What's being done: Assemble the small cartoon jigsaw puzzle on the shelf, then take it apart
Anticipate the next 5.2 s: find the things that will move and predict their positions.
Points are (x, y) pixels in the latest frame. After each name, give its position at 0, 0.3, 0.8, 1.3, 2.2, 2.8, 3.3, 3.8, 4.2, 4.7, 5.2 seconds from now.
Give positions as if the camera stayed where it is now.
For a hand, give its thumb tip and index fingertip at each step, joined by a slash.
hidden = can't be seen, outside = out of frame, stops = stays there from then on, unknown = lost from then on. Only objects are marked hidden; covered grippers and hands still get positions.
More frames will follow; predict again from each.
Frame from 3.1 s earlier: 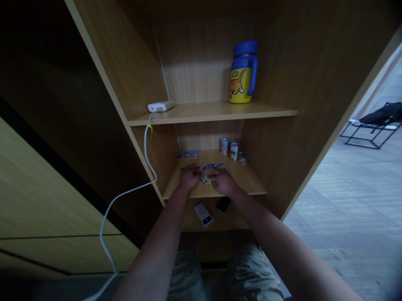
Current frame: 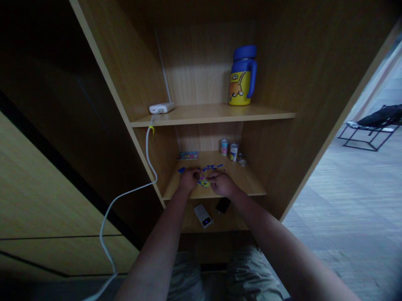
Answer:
left hand: (202, 173)/(200, 172) (202, 174)/(200, 171) (207, 180)/(206, 182) (207, 180)/(206, 181) (210, 184)/(206, 183) (208, 178)/(204, 180) (204, 175)/(203, 173) (204, 174)/(203, 174) (202, 171)/(200, 170) stops
right hand: (212, 183)/(205, 181) (212, 183)/(205, 181) (210, 179)/(211, 176) (210, 180)/(213, 178) (215, 174)/(216, 173) (216, 174)/(216, 174) (216, 172)/(216, 176) (214, 175)/(212, 177) (216, 173)/(213, 174) (215, 175)/(213, 175) (215, 176)/(213, 178)

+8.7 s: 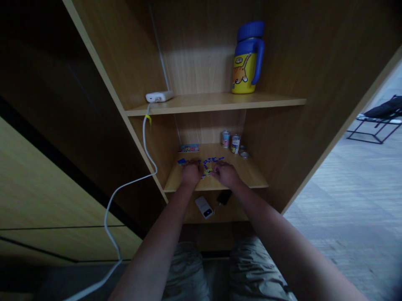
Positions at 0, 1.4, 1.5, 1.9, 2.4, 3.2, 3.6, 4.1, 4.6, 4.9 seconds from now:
right hand: (211, 173)/(215, 172) (214, 170)/(216, 171) (213, 171)/(216, 172) (215, 170)/(216, 171) (226, 162)/(223, 158) (227, 166)/(224, 165) (229, 168)/(226, 165) (237, 164)/(236, 163) (229, 163)/(232, 164) (236, 163)/(236, 165)

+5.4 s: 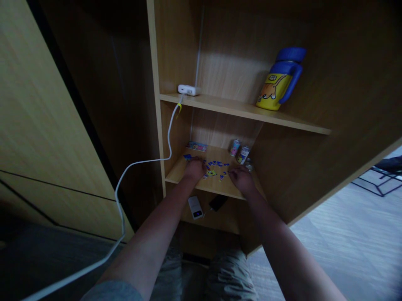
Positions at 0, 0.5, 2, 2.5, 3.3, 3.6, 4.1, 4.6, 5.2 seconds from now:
left hand: (206, 167)/(202, 164) (206, 167)/(202, 164) (209, 168)/(206, 165) (211, 169)/(208, 167) (211, 170)/(209, 167) (212, 170)/(210, 169) stops
right hand: (231, 173)/(230, 173) (231, 174)/(231, 175) (222, 180)/(222, 179) (226, 175)/(223, 172) (214, 178)/(216, 175) (215, 178)/(216, 176) (217, 176)/(216, 178) (221, 173)/(220, 172) (216, 176)/(217, 175)

